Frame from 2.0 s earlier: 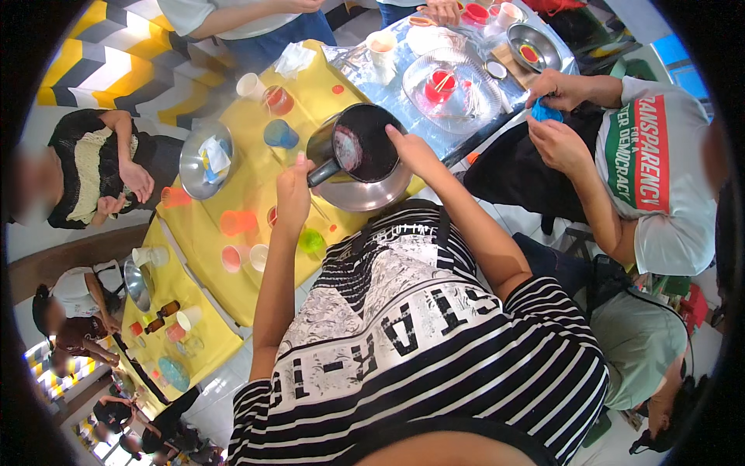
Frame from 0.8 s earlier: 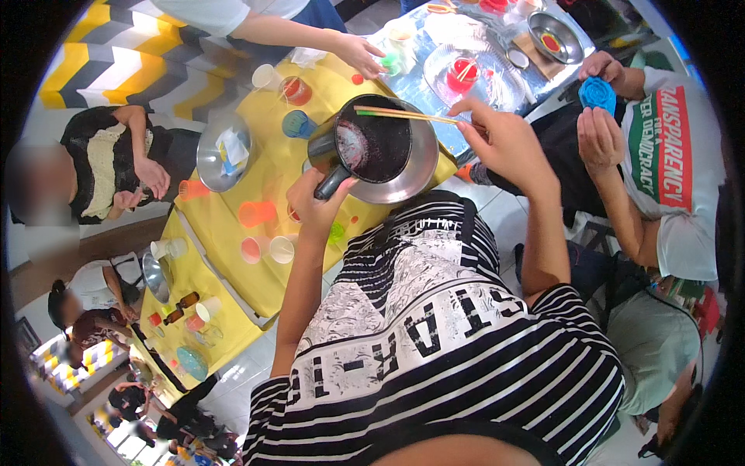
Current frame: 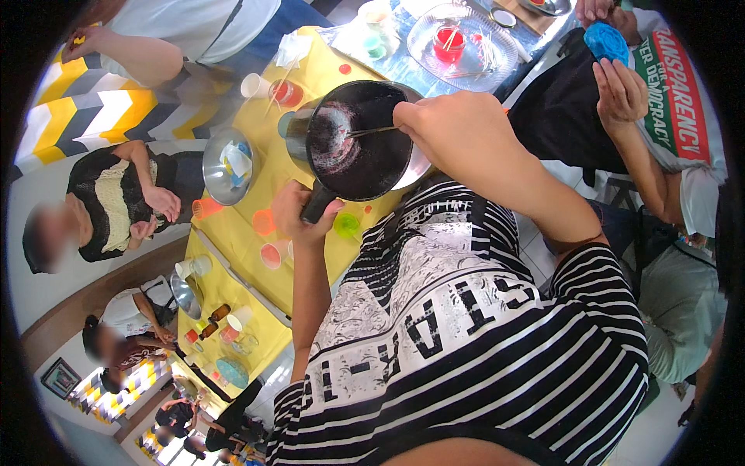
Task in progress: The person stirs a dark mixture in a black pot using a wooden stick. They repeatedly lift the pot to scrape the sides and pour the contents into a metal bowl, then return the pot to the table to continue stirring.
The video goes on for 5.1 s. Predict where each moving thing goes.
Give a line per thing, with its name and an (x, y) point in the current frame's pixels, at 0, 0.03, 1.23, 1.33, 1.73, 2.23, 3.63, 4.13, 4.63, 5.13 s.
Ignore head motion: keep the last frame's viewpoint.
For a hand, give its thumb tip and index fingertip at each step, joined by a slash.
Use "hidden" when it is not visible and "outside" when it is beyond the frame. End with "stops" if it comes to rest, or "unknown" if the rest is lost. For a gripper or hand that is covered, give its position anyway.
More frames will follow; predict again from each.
black pot with handle: (352, 140) (351, 140) (365, 144) (369, 145) (352, 144) (358, 141) (344, 153) (336, 157) (335, 154) (322, 153)
thin wooden stirring sticks: (375, 130) (375, 130) (381, 161) (383, 164) (370, 147) (376, 153) hidden (364, 132) (347, 139) (341, 162)
left hand: (348, 197)/(310, 205) (348, 197)/(309, 204) (361, 201)/(314, 203) (361, 202)/(314, 204) (344, 209)/(305, 209) (341, 200)/(308, 200) (368, 182)/(344, 194) (354, 183)/(331, 199) (343, 197)/(315, 208) (340, 198)/(309, 212)
right hand: (424, 134)/(415, 124) (424, 134)/(416, 125) (440, 166)/(427, 161) (445, 169)/(430, 164) (424, 143)/(414, 138) (417, 148)/(409, 144) (393, 156)/(391, 158) (394, 135)/(387, 137) (386, 134)/(376, 132) (381, 157)/(365, 156)

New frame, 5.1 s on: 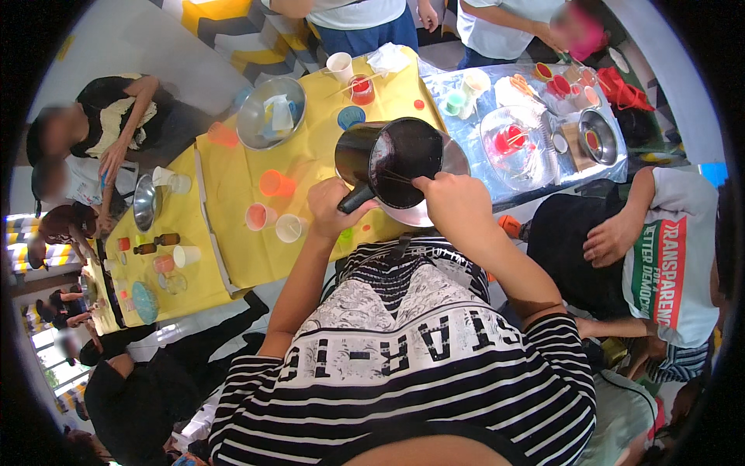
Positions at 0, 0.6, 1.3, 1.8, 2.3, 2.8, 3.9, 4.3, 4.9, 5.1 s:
black pot with handle: (390, 161) (394, 152) (397, 158) (425, 168) (408, 151) (380, 130) (392, 117) (415, 132) (417, 158) (414, 154)
thin wooden stirring sticks: (400, 178) (408, 160) (410, 176) hidden hidden hidden hidden hidden hidden hidden
left hand: (380, 205)/(346, 200) (382, 202)/(344, 194) (390, 203)/(349, 198) (430, 198)/(397, 188) (421, 182)/(390, 173) (404, 178)/(371, 172) (404, 137)/(371, 135) (424, 153)/(390, 150) (431, 173)/(401, 170) (428, 176)/(397, 175)
right hand: (435, 194)/(421, 185) (446, 181)/(444, 176) (448, 191)/(435, 184) (462, 150)/(459, 146) (445, 140)/(448, 141) (433, 142)/(436, 139) (416, 123)/(411, 113) (454, 112)/(450, 102) (457, 157)/(453, 150) (459, 135)/(456, 128)

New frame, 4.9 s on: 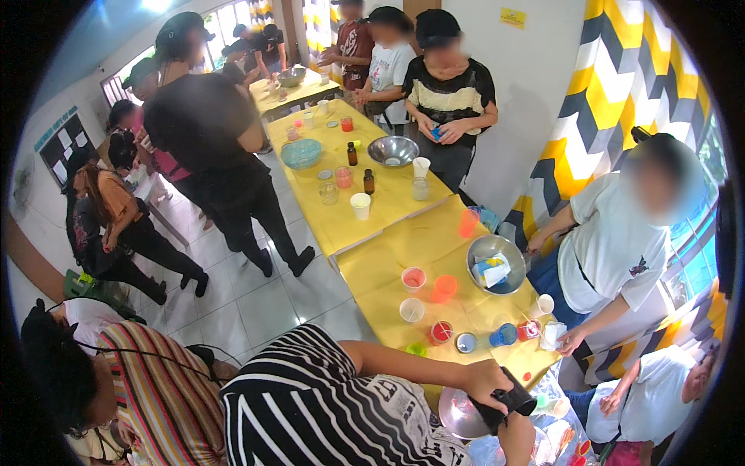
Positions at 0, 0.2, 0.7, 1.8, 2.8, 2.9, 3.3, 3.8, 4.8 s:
black pot with handle: (509, 398) (512, 396) (505, 385) (523, 359) (534, 376) (532, 377) (538, 377) (538, 374) (529, 376)
thin wooden stirring sticks: hidden hidden hidden (537, 368) (528, 385) (537, 380) (540, 387) hidden hidden
left hand: (501, 411)/(497, 391) (500, 410)/(494, 390) (498, 398)/(488, 379) (496, 375)/(491, 357) (494, 386)/(492, 355) (492, 387)/(489, 358) (502, 391)/(499, 368) (506, 395)/(498, 369) (504, 396)/(494, 373)
right hand: (511, 421)/(514, 416) (526, 416)/(529, 412) (508, 415)/(510, 411) (539, 388)/(542, 387) (530, 414)/(535, 406) (536, 412)/(541, 403) (536, 408)/(538, 402) (541, 406)/(544, 406) (546, 404)/(550, 400)

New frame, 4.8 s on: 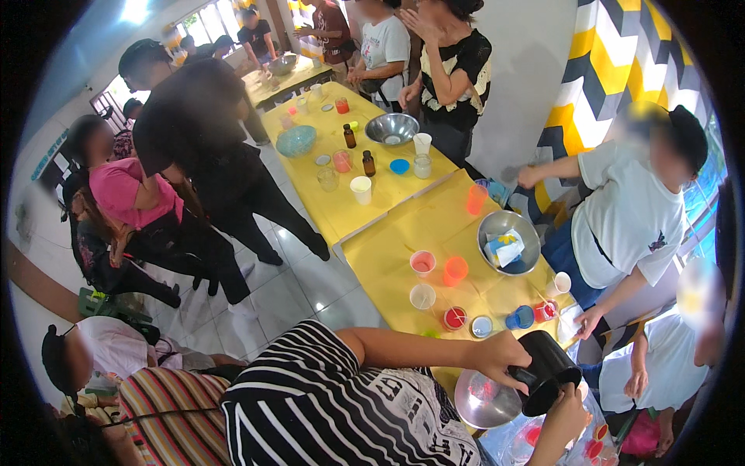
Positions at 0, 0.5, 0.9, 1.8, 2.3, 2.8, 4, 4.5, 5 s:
black pot with handle: (546, 370) (536, 370) (528, 371) (512, 380) (510, 383) (513, 380) (527, 383) (514, 392) (517, 390)
left hand: (519, 392)/(509, 367) (518, 390)/(508, 366) (511, 395)/(505, 370) (499, 404)/(497, 379) (498, 405)/(495, 380) (497, 405)/(495, 380) (517, 401)/(512, 376) (505, 411)/(507, 384) (503, 414)/(507, 389)
right hand: (563, 397)/(567, 392) (539, 397)/(541, 392) (516, 410)/(518, 407) (506, 410)/(509, 408) (508, 410)/(512, 404) (510, 412)/(515, 406) (522, 410)/(525, 397) (531, 422)/(528, 417) (522, 419)/(528, 413)

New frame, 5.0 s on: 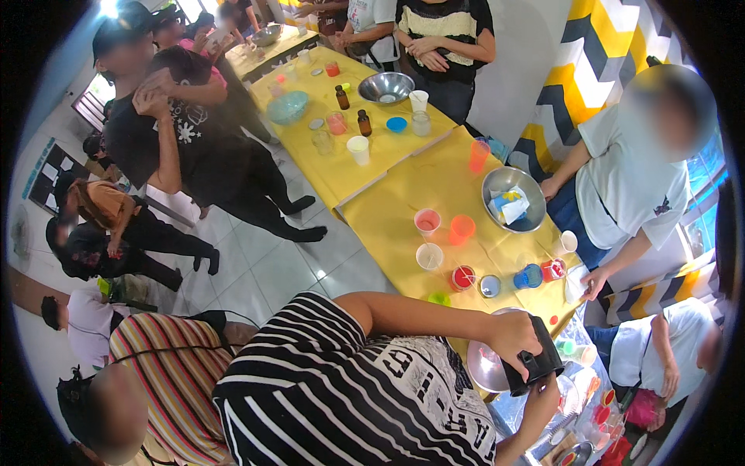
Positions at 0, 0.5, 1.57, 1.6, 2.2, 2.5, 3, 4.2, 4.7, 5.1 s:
black pot with handle: (532, 353) (547, 333) (563, 347) (563, 345) (556, 332) (532, 341) (535, 334) (547, 333) (539, 327) (539, 305)
thin wooden stirring sticks: hidden (559, 354) hidden hidden (572, 390) (553, 389) (550, 386) hidden hidden (512, 358)
left hand: (519, 379)/(521, 352) (526, 346)/(521, 325) (531, 347)/(535, 343) (530, 343)/(535, 338) (512, 326)/(516, 322) (484, 331)/(485, 324) (487, 325)/(489, 316) (500, 342)/(502, 326) (499, 332)/(501, 319) (506, 317)/(504, 303)
right hand: (535, 383)/(541, 376) (552, 393)/(556, 387) (563, 386)/(569, 373) (560, 384)/(565, 372) (548, 375)/(563, 367) (533, 378)/(547, 370) (536, 372)/(552, 363) (525, 361)/(534, 353) (499, 360)/(509, 344) (505, 364)/(513, 357)

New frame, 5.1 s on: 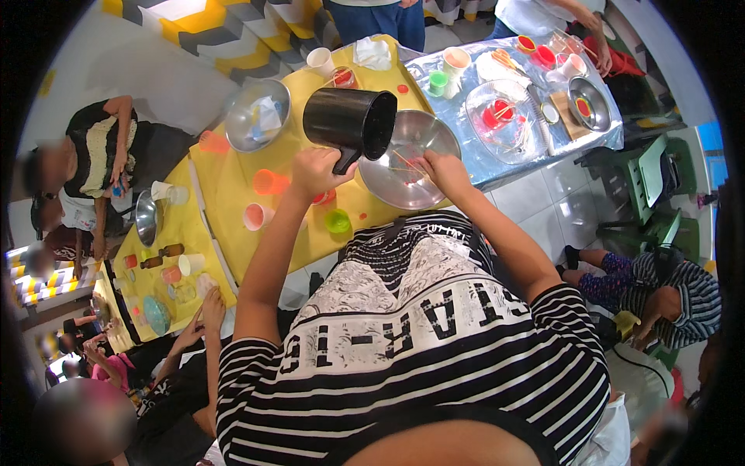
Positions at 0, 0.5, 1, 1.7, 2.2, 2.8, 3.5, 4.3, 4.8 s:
black pot with handle: (349, 121) (356, 129) (351, 128) (372, 136) (375, 150) (345, 116) (336, 134) (360, 149) (357, 168)
left hand: (353, 165)/(334, 165) (360, 169)/(341, 169) (352, 161)/(334, 165) (376, 172)/(354, 164) (368, 183)/(356, 168) (342, 161)/(320, 156) (310, 182)/(278, 176) (376, 180)/(347, 161) (383, 182)/(356, 159)
right hand: (421, 168)/(417, 155) (408, 149)/(404, 125) (430, 148)/(432, 141) (383, 165)/(380, 154) (366, 186)/(359, 175) (417, 102)/(375, 100) (424, 143)/(422, 142) (376, 167)/(361, 142) (399, 173)/(391, 167)

